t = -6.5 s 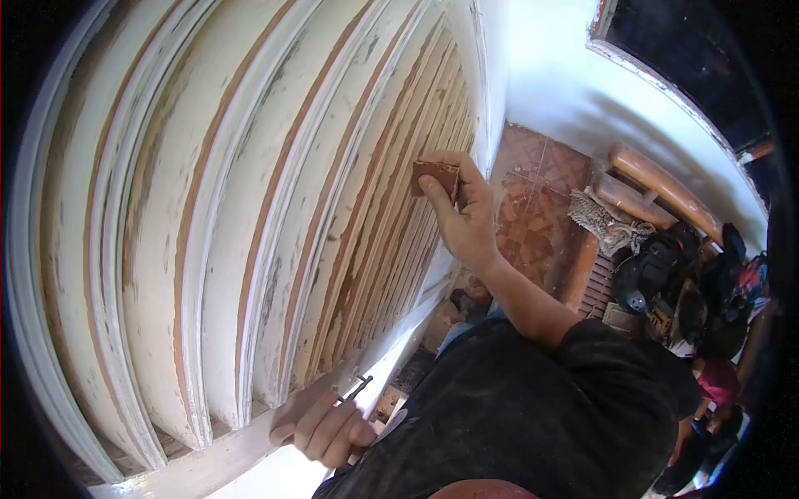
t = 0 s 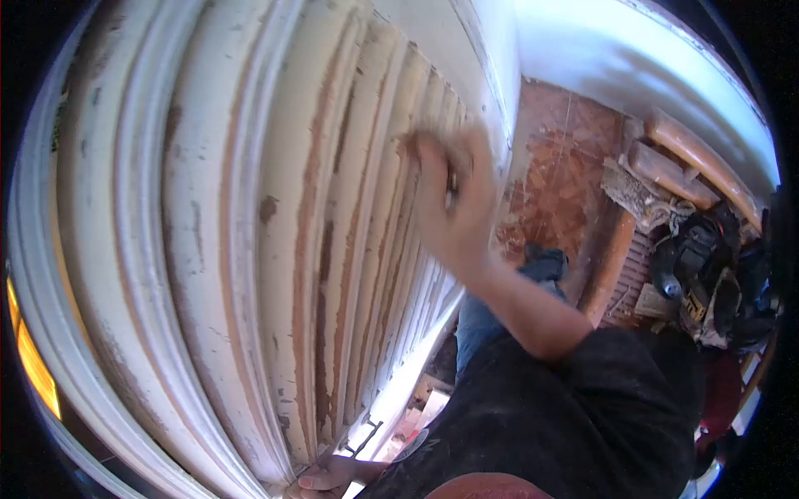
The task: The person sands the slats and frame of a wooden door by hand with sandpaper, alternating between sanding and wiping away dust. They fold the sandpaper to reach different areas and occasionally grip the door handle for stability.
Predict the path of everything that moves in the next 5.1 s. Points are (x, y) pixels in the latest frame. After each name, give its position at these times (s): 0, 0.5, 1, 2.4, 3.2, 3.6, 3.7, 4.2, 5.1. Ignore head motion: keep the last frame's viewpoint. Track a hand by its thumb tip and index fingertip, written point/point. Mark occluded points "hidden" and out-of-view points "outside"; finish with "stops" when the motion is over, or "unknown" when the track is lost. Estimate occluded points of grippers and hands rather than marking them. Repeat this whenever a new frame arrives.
folded brown sandpaper: (427, 150) (482, 103) (459, 177) (436, 156) (486, 153) (441, 185) (445, 176) (452, 142) (465, 91)
right hand: (420, 168)/(431, 170) (467, 100)/(473, 101) (443, 178)/(444, 179) (414, 179)/(425, 181) (476, 148)/(474, 153) (427, 192)/(436, 198) (430, 182)/(440, 188) (441, 146)/(449, 152) (449, 131)/(458, 140)

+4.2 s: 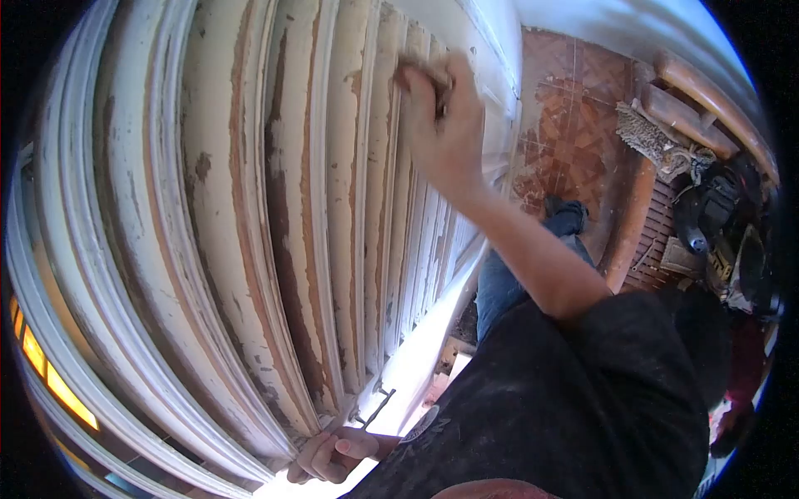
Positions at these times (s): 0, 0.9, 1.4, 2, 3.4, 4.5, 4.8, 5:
folded brown sandpaper: (422, 77) (428, 24) (423, 44) (422, 28) (418, 62) (413, 145) (408, 158) (411, 98)
left hand: (335, 441)/(333, 441) (328, 432)/(327, 432) (331, 415)/(330, 416) (330, 423)/(331, 425) (331, 435)/(333, 438) (333, 440)/(332, 436) (334, 445)/(335, 438) (336, 444)/(338, 439)
right hand: (409, 83)/(422, 89) (419, 67)/(431, 75) (415, 37)/(429, 45) (415, 26)/(430, 31) (415, 47)/(427, 52) (408, 133)/(419, 136) (398, 150)/(408, 149) (403, 120)/(407, 122)

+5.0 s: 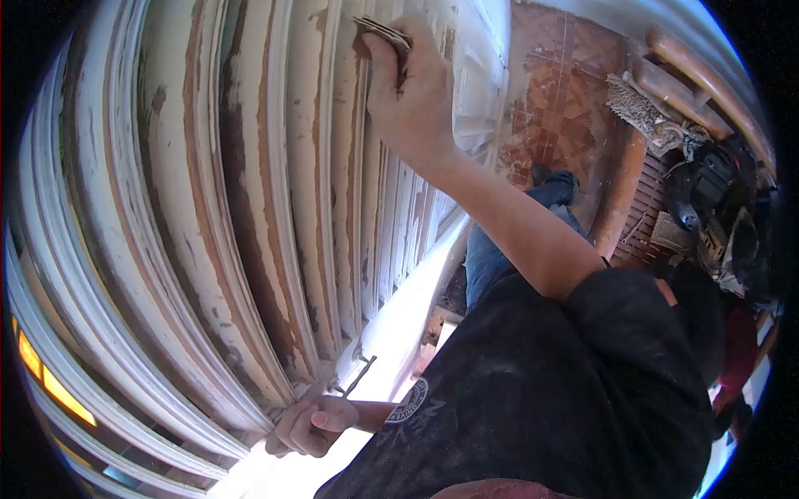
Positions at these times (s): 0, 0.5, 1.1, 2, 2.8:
folded brown sandpaper: (381, 37) (367, 247) (455, 198) (382, 310) (378, 297)
left hand: (309, 414)/(314, 410) (304, 421)/(310, 408) (346, 382)/(358, 381) (364, 405)/(371, 391) (367, 417)/(374, 390)
right hand: (372, 60)/(377, 62) (367, 219)/(375, 215) (439, 206)/(441, 193) (373, 317)/(380, 310) (371, 303)/(379, 298)

